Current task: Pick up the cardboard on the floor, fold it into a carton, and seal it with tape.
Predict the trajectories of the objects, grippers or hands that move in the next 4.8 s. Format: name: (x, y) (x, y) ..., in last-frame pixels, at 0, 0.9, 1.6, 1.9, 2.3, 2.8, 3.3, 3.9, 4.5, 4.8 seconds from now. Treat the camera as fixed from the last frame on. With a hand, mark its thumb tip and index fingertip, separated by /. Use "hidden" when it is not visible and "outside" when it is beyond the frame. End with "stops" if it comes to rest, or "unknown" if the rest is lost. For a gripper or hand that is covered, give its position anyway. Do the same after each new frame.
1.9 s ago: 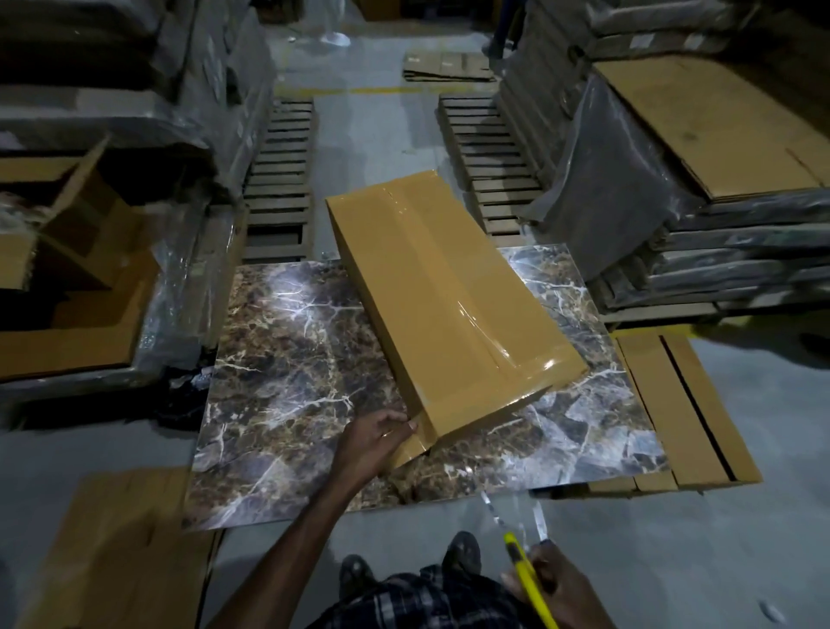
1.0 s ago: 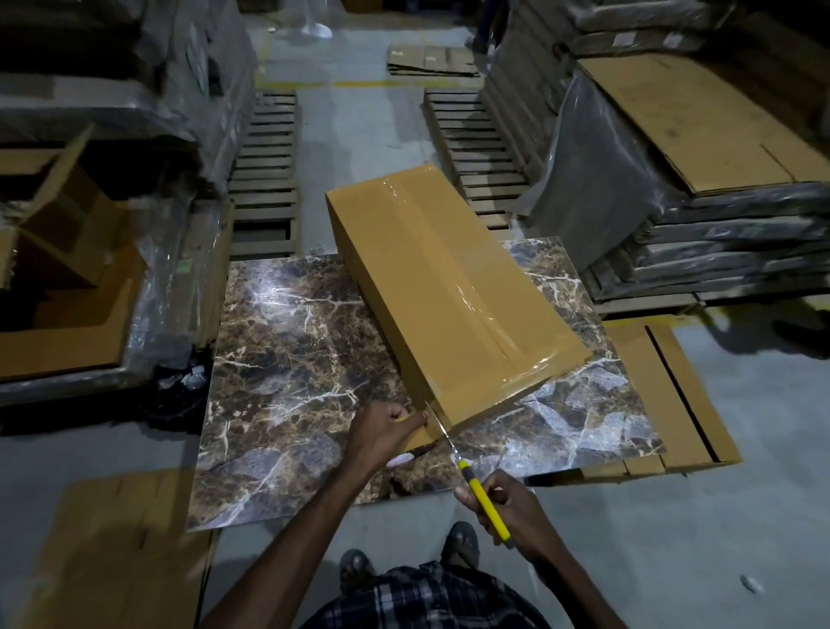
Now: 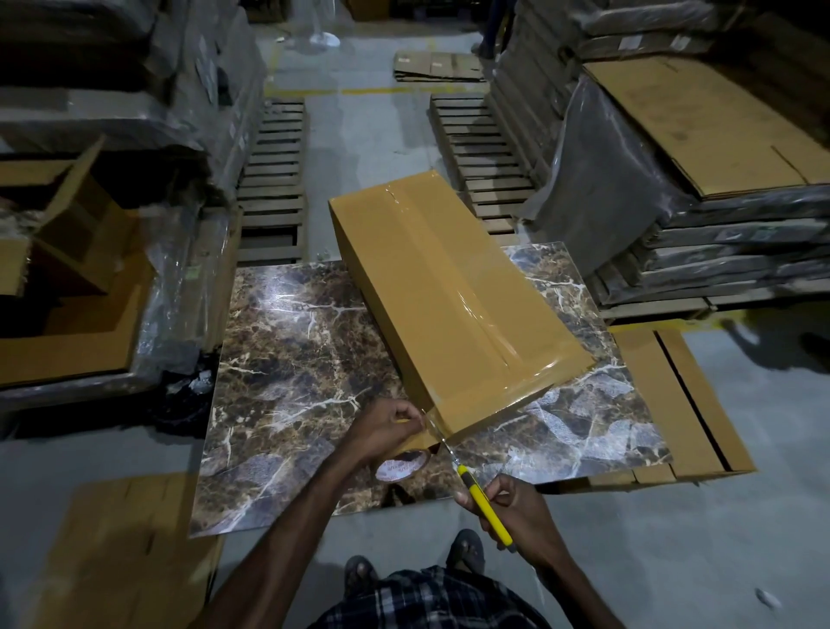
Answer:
brown packing tape roll: (405, 457) (372, 483) (409, 505) (452, 514) (481, 514) (491, 466) (502, 474) (568, 484) (599, 456) (605, 453)
yellow-handled scissors: (467, 477) (476, 483) (577, 479) (619, 422) (631, 404) (650, 416) (650, 416) (619, 412) (630, 457) (632, 465)
left hand: (420, 426)/(421, 434) (400, 454)/(398, 461) (435, 473)/(433, 480) (472, 478)/(479, 480) (487, 473)/(493, 472) (483, 425)/(499, 430) (489, 434)/(502, 429) (560, 449)/(573, 453) (599, 429)/(603, 434) (605, 427)/(612, 432)
right hand: (458, 500)/(492, 511) (469, 469)/(501, 510) (572, 488)/(604, 522) (614, 428)/(632, 455) (616, 399)/(623, 407) (598, 340)/(577, 334) (598, 356)/(583, 349) (608, 427)/(626, 448) (646, 518)/(672, 510) (649, 520)/(671, 502)

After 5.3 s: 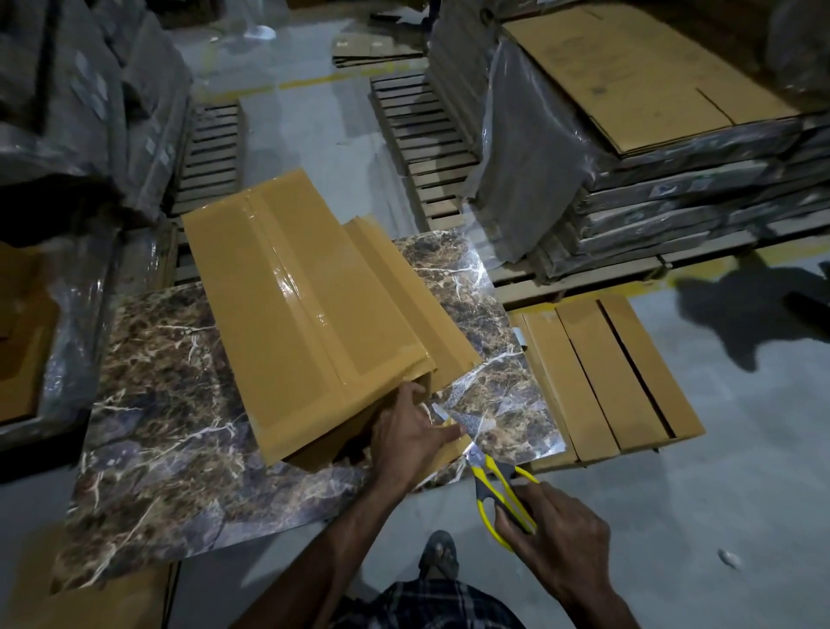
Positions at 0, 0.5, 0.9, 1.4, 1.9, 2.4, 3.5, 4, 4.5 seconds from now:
taped brown cardboard carton: (306, 314) (306, 314) (306, 314) (306, 314) (304, 314) (289, 330) (273, 329) stops
brown packing tape roll: (445, 454) (488, 428) (501, 395) stops
yellow-handled scissors: (481, 467) (523, 446) (529, 423) (530, 430) (514, 446) stops
left hand: (468, 425)/(426, 393) (499, 396)/(472, 425) (507, 400)/(489, 384) (465, 456)/(457, 433) (247, 436)/(241, 429) (181, 464)/(193, 434) (198, 479)/(212, 473) (225, 480)/(229, 467) (298, 451)/(293, 446)
right hand: (506, 509)/(516, 500) (540, 479)/(546, 472) (533, 450)/(546, 448) (530, 452)/(545, 445) (415, 336)/(421, 327) (400, 419)/(384, 385) (416, 408)/(400, 412) (367, 426)/(379, 421) (308, 448)/(318, 440)

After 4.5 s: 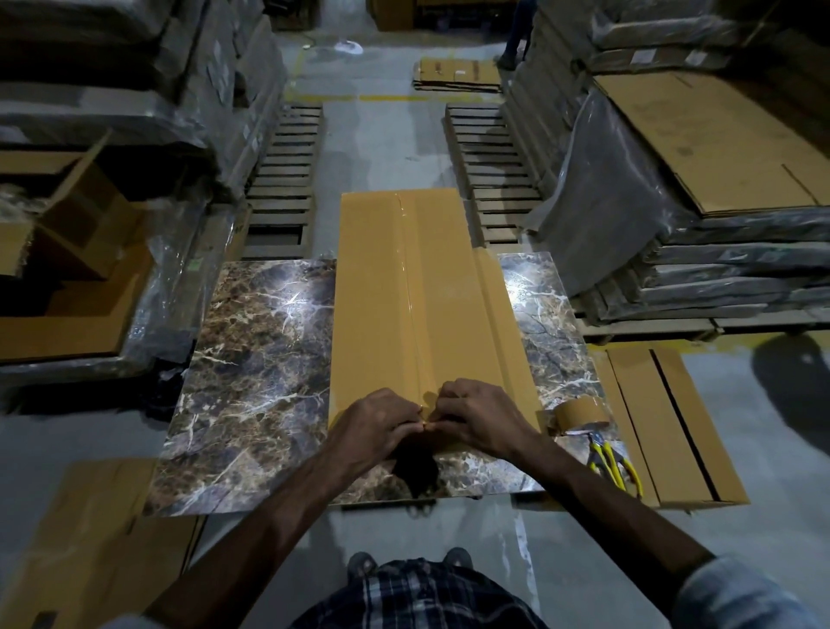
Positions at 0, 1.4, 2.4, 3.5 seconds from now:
taped brown cardboard carton: (412, 311) (412, 311) (387, 224) (391, 231)
left hand: (417, 426)/(413, 420) (368, 357)/(347, 352) (345, 281)/(324, 255) (217, 164)/(263, 201)
right hand: (433, 423)/(435, 419) (465, 345)/(492, 324) (432, 291)/(456, 248) (543, 168)/(514, 195)

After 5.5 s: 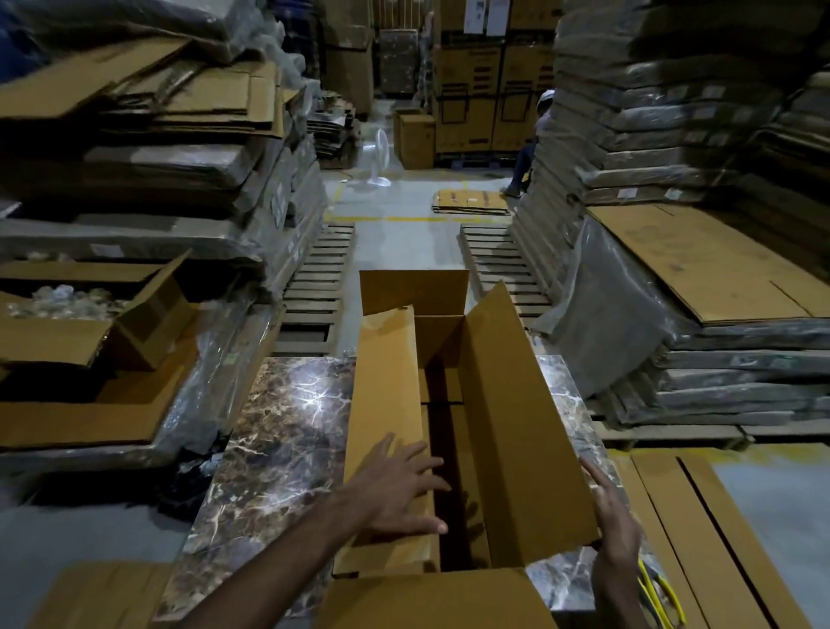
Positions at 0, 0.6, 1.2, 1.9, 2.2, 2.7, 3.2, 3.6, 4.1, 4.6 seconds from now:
taped brown cardboard carton: (447, 447) (416, 453) (415, 436) (408, 426) (410, 422) (416, 406) (418, 418) (414, 405) (415, 437) (415, 447)
left hand: (447, 525)/(448, 483) (277, 534)/(305, 493) (340, 539)/(324, 511) (371, 431)/(349, 401) (377, 336)/(349, 316) (391, 332)/(386, 348) (352, 361)/(308, 346) (363, 328)/(352, 313) (413, 411)/(403, 387) (389, 446)/(345, 432)
right hand: (604, 467)/(597, 443) (576, 545)/(568, 485) (506, 539)/(516, 498) (466, 436)/(489, 404) (449, 325)/(481, 309) (453, 330)/(453, 325) (467, 360)/(513, 335) (480, 327)/(508, 309) (424, 404)/(441, 379) (447, 442)/(472, 446)

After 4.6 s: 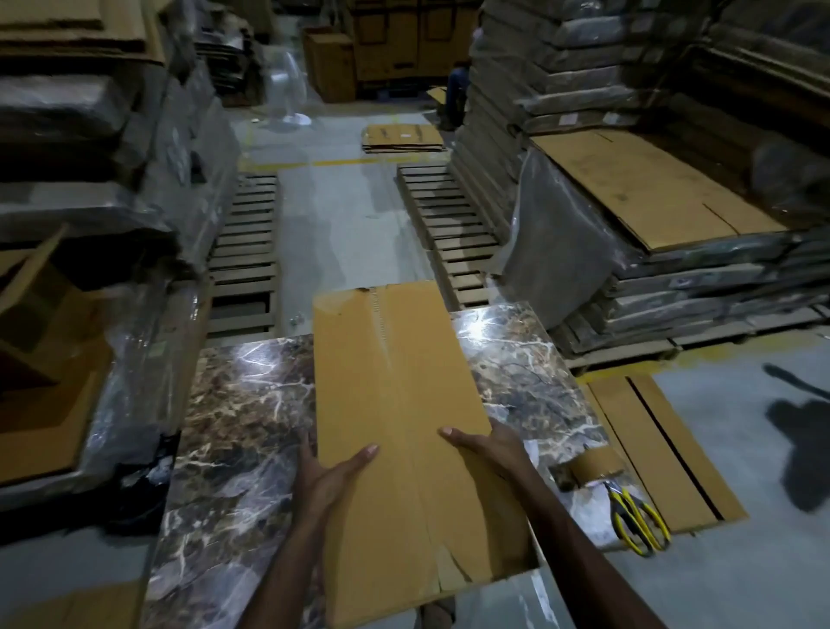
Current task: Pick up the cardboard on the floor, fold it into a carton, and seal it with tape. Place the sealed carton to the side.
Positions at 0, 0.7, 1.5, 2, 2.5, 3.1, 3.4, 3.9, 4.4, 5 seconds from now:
taped brown cardboard carton: (409, 441) (514, 393) (822, 362) (744, 424) (696, 430) (690, 432) (699, 430) (699, 430) (699, 430) hidden
left hand: (380, 447)/(320, 432) (511, 377)/(447, 343) outside/(765, 344) (741, 424)/(691, 408) (700, 448)/(656, 434) (696, 453)/(653, 429) (705, 417)/(682, 383) (735, 338)/(703, 301) (561, 383)/(509, 342) outside
right hand: (444, 429)/(465, 423) (576, 396)/(578, 385) outside (785, 427)/(787, 423) (741, 430)/(738, 428) (722, 436)/(744, 430) (711, 416)/(730, 402) (732, 342)/(741, 314) (594, 374)/(590, 318) outside/(167, 551)

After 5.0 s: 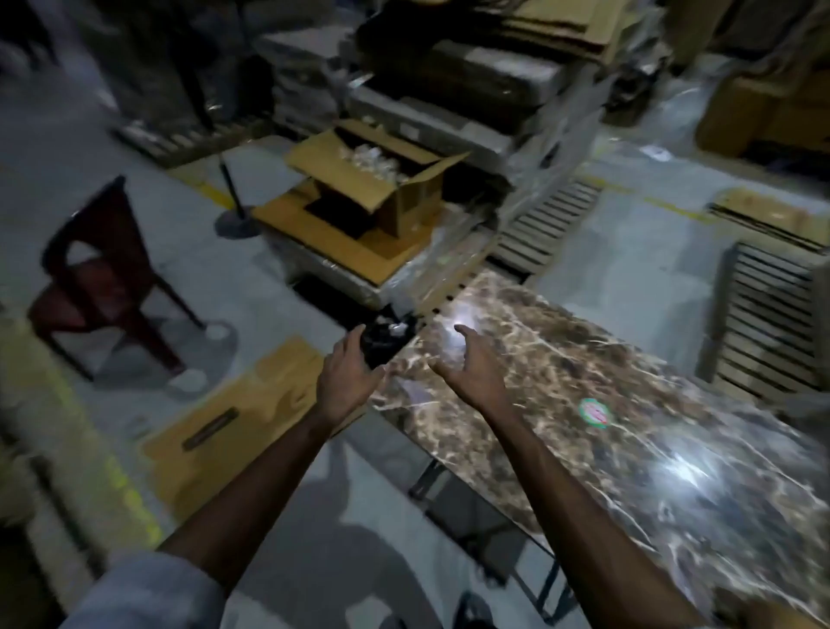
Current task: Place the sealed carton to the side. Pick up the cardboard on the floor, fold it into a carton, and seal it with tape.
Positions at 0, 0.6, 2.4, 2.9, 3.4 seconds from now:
Crompton printed cardboard box blank: (233, 428) (233, 428) (240, 419) (215, 395) (179, 359)
left hand: (388, 365)/(361, 328) (208, 390)/(177, 375) (241, 448)/(241, 444) unknown
right hand: (429, 362)/(456, 328) (253, 352)/(269, 337) (287, 447)/(283, 452) unknown

